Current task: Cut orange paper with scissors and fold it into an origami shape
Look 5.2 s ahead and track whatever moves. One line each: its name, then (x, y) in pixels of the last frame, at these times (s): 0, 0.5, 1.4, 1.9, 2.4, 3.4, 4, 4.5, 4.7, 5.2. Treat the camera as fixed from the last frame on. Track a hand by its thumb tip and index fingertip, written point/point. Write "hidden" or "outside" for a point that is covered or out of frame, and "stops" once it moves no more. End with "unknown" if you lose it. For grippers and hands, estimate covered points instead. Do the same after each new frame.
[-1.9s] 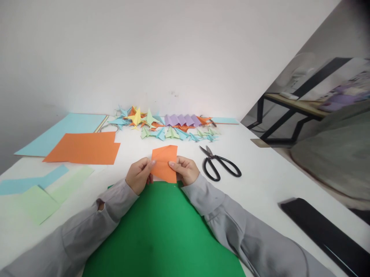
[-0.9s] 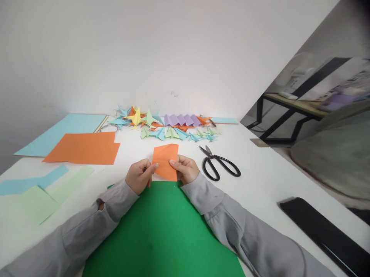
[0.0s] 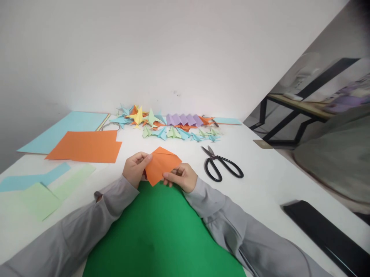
small folded orange paper: (161, 165) (160, 166) (162, 196) (158, 200) (158, 199) (162, 199) (162, 195) (161, 190) stops
left hand: (154, 155)/(151, 162) (156, 157)/(151, 162) (166, 179)/(164, 185) (162, 179)/(161, 185) (163, 182)/(162, 186) (163, 182)/(165, 185) (167, 178)/(164, 180) (167, 173)/(160, 176) (166, 173)/(159, 174) (161, 169)/(162, 175)
right hand: (162, 173)/(166, 179) (165, 169)/(167, 176) (165, 178)/(169, 184) (169, 180)/(173, 186) (166, 177)/(172, 185) (164, 179)/(169, 184) (165, 175)/(171, 182) (165, 171)/(178, 182) (167, 168)/(179, 181) (166, 171)/(175, 180)

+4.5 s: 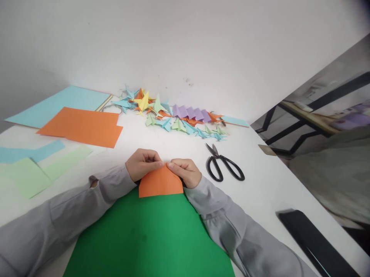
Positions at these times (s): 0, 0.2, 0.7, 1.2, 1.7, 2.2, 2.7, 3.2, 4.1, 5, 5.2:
small folded orange paper: (161, 182) (162, 179) (163, 181) (166, 191) (174, 182) (164, 189) (163, 192) (163, 191) (161, 186) (154, 175) (157, 184)
left hand: (169, 165)/(160, 167) (168, 165)/(159, 165) (163, 160)/(162, 166) (165, 173)/(161, 175) (156, 165)/(157, 169) (166, 171)/(162, 176) (165, 172)/(161, 176) (166, 172)/(161, 176) (166, 169)/(162, 173) (157, 155)/(154, 159) (161, 164)/(158, 167)
right hand: (167, 163)/(179, 176) (169, 160)/(180, 175) (168, 162)/(175, 173) (164, 173)/(167, 177) (173, 166)/(174, 170) (167, 173)/(167, 175) (166, 171)/(167, 176) (164, 172)/(168, 177) (166, 168)/(168, 175) (173, 165)/(173, 172) (173, 163)/(173, 172)

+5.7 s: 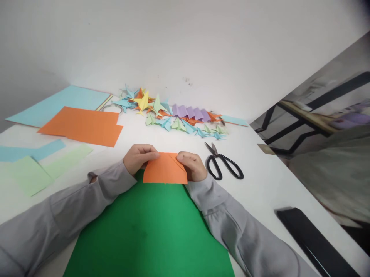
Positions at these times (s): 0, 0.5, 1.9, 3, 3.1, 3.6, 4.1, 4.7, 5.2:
small folded orange paper: (165, 168) (166, 189) (172, 181) (166, 160) (165, 164) (167, 157) stops
left hand: (162, 156)/(157, 161) (168, 171)/(162, 174) (159, 164)/(155, 169) (163, 156)/(161, 146) (163, 156)/(164, 148) (162, 153)/(157, 151) (159, 154)/(161, 149) (158, 153)/(159, 147) (158, 151)/(157, 148)
right hand: (176, 155)/(178, 164) (166, 166)/(167, 173) (172, 159)/(174, 164) (170, 162)/(168, 151) (170, 165)/(167, 156) (170, 160)/(166, 151) (172, 158)/(167, 148) (175, 157)/(169, 148) (175, 158)/(170, 148)

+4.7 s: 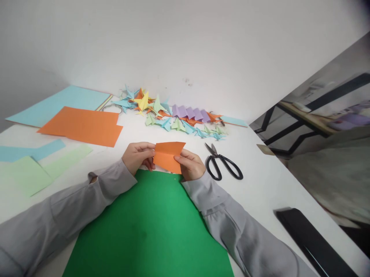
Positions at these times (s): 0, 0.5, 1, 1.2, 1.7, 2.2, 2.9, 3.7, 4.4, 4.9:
left hand: (158, 153)/(159, 148) (158, 152)/(157, 148) (157, 152)/(159, 149) (157, 153)/(163, 149) (159, 153)/(161, 150) (157, 151)/(157, 148) (164, 166)/(169, 152) (164, 155)/(159, 166) (164, 155)/(158, 168) (165, 156)/(157, 169)
right hand: (174, 157)/(169, 149) (175, 158)/(170, 149) (176, 155)/(171, 149) (176, 155)/(171, 149) (175, 156)/(170, 148) (174, 156)/(170, 150) (176, 157)/(170, 154) (166, 160)/(165, 163) (167, 159)/(166, 164) (165, 163)/(164, 166)

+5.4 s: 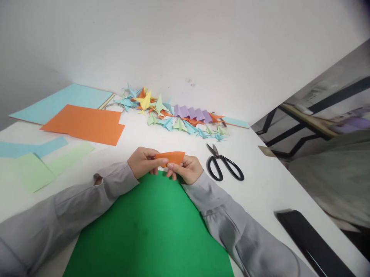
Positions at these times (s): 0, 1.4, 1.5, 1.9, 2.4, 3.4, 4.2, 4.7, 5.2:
left hand: (170, 159)/(162, 167) (172, 166)/(160, 167) (172, 165)/(155, 166) (171, 158)/(157, 164) (172, 163)/(161, 168) (171, 172)/(162, 169) (171, 172)/(162, 169) (169, 164)/(160, 162) (166, 154)/(155, 156)
right hand: (166, 165)/(166, 167) (166, 164)/(169, 175) (167, 164)/(170, 175) (169, 161)/(172, 172) (166, 166)/(165, 170) (169, 170)/(174, 176) (164, 167)/(164, 167) (171, 159)/(180, 166) (177, 153)/(183, 164)

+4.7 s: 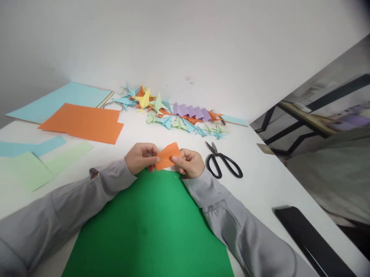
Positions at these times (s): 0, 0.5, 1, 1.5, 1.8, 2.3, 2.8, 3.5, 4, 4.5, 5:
small folded orange paper: (168, 156) (169, 151) (168, 149) (168, 149) (168, 148) (174, 153) (172, 159) (173, 160) (170, 154) (172, 154) (172, 184)
left hand: (167, 162)/(159, 160) (165, 152)/(153, 155) (164, 151)/(152, 152) (164, 152)/(151, 153) (165, 153)/(152, 153) (168, 159)/(159, 158) (169, 166)/(163, 163) (170, 166)/(152, 162) (164, 150)/(150, 157) (164, 150)/(157, 157) (168, 172)/(162, 176)
right hand: (169, 157)/(179, 164) (176, 151)/(182, 161) (179, 149)/(183, 161) (181, 147)/(181, 158) (183, 144)/(182, 157) (168, 157)/(170, 158) (164, 164)/(164, 160) (163, 164)/(163, 164) (168, 156)/(170, 163) (167, 162)/(170, 171) (163, 165)/(171, 175)

